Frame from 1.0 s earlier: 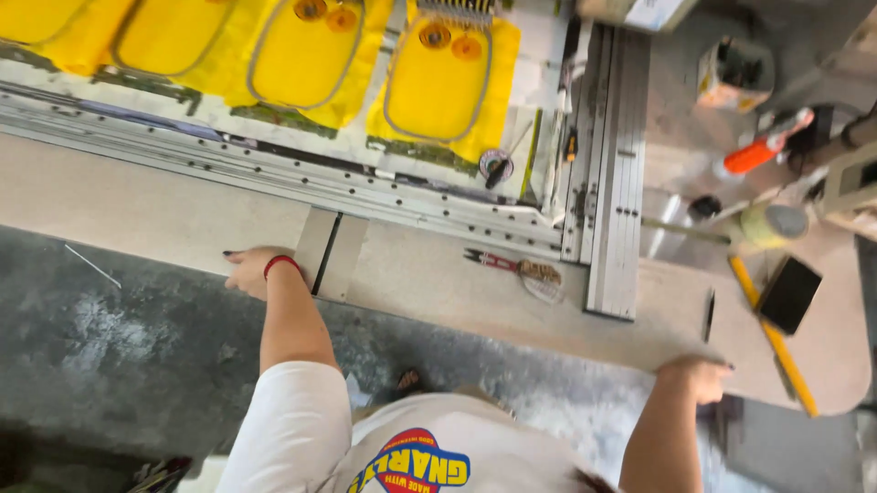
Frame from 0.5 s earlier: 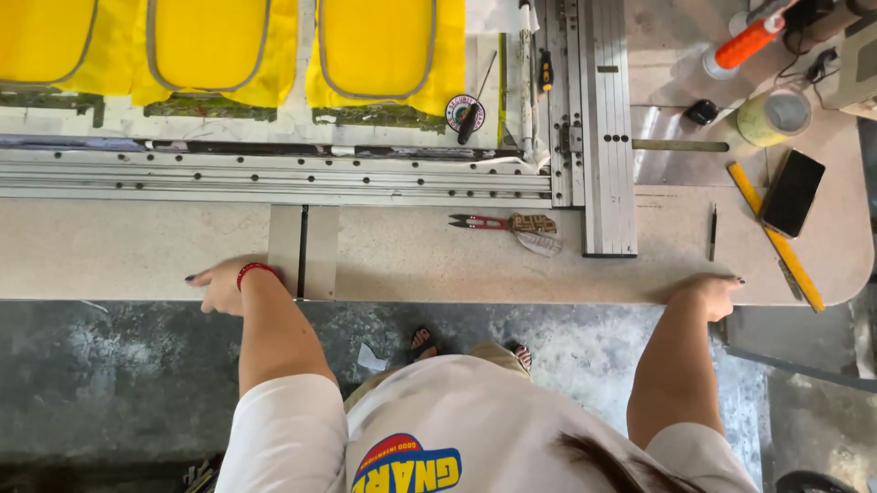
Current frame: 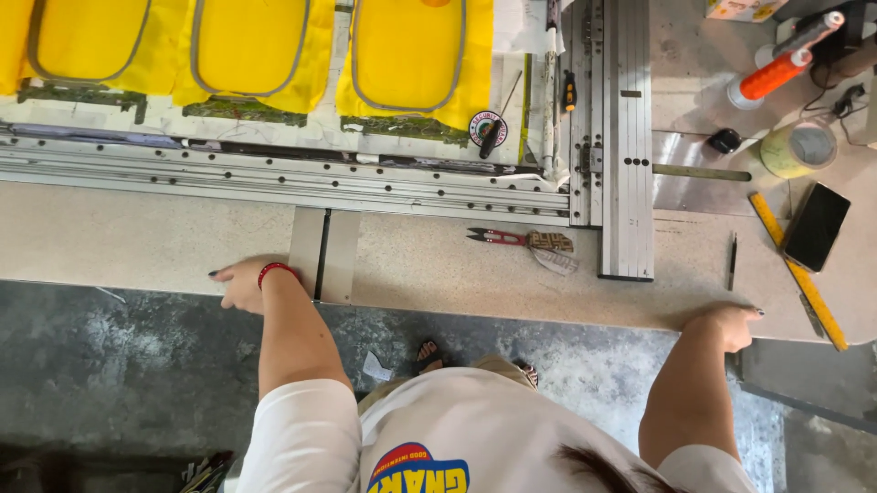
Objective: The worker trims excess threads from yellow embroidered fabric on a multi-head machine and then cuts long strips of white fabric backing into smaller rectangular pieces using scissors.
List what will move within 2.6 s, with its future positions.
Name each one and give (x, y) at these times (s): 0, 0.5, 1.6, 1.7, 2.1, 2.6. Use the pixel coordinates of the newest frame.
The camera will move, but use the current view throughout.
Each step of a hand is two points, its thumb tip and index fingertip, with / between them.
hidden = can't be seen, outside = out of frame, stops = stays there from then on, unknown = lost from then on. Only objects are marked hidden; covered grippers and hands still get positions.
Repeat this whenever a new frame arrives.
right hand: (713, 336)/(763, 313) (764, 308)/(739, 327) stops

